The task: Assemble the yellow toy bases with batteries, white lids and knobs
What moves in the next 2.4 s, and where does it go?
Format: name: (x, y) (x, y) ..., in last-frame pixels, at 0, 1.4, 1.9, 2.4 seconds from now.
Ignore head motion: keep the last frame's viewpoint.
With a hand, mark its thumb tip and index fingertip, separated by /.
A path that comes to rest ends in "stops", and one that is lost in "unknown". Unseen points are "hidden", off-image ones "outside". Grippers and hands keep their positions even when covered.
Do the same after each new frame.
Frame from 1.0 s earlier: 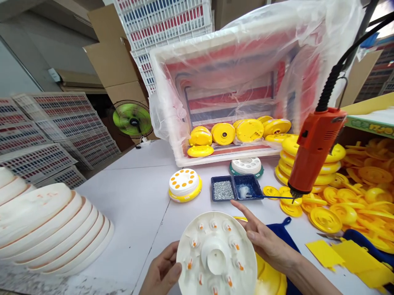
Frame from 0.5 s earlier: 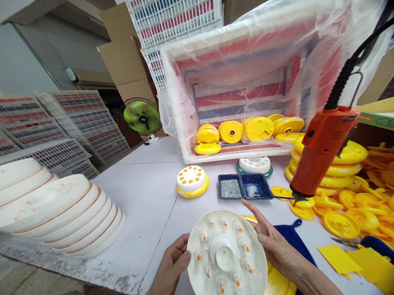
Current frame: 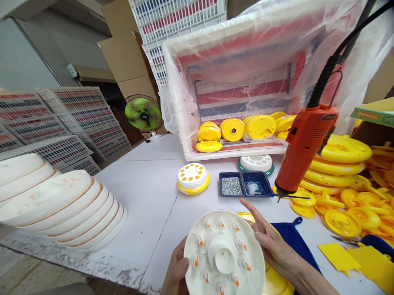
white round lid with orange dots: (224, 256) hidden hidden (257, 238)

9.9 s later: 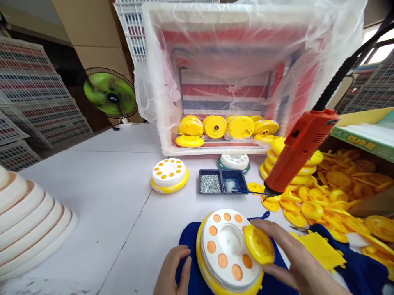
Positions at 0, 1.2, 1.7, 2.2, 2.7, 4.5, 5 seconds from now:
yellow round knob: (259, 244) (231, 239) (231, 238) (231, 238) (230, 239) (230, 235) (230, 235)
left hand: (188, 261)/(190, 255) (190, 266)/(194, 259) (189, 266)/(194, 259) (188, 266)/(193, 260) (189, 265)/(193, 259) (215, 186)/(212, 183) (215, 186)/(213, 184)
right hand: (266, 261)/(258, 226) (238, 245)/(226, 236) (238, 246)/(232, 239) (235, 247)/(239, 242) (234, 246)/(238, 248) unknown

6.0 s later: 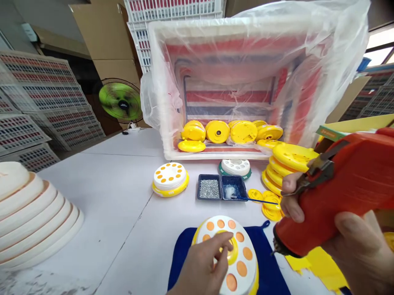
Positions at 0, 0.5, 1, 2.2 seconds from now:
orange electric screwdriver: (339, 193) (337, 206) (338, 208) (319, 197)
left hand: (223, 251)/(234, 239) (244, 276)/(248, 239) (247, 275)/(257, 243) (258, 266)/(256, 264)
right hand: (345, 216)/(306, 180) (320, 241)/(294, 178) (324, 248)/(297, 186) (297, 220)/(285, 189)

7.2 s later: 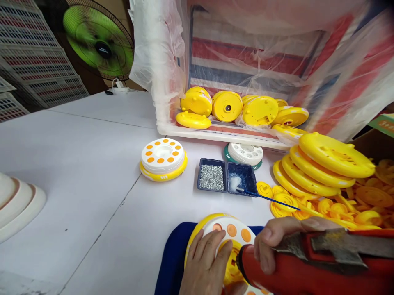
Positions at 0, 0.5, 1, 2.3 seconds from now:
left hand: (238, 277)/(231, 242) (241, 281)/(232, 243) (249, 283)/(235, 243) (251, 290)/(245, 288)

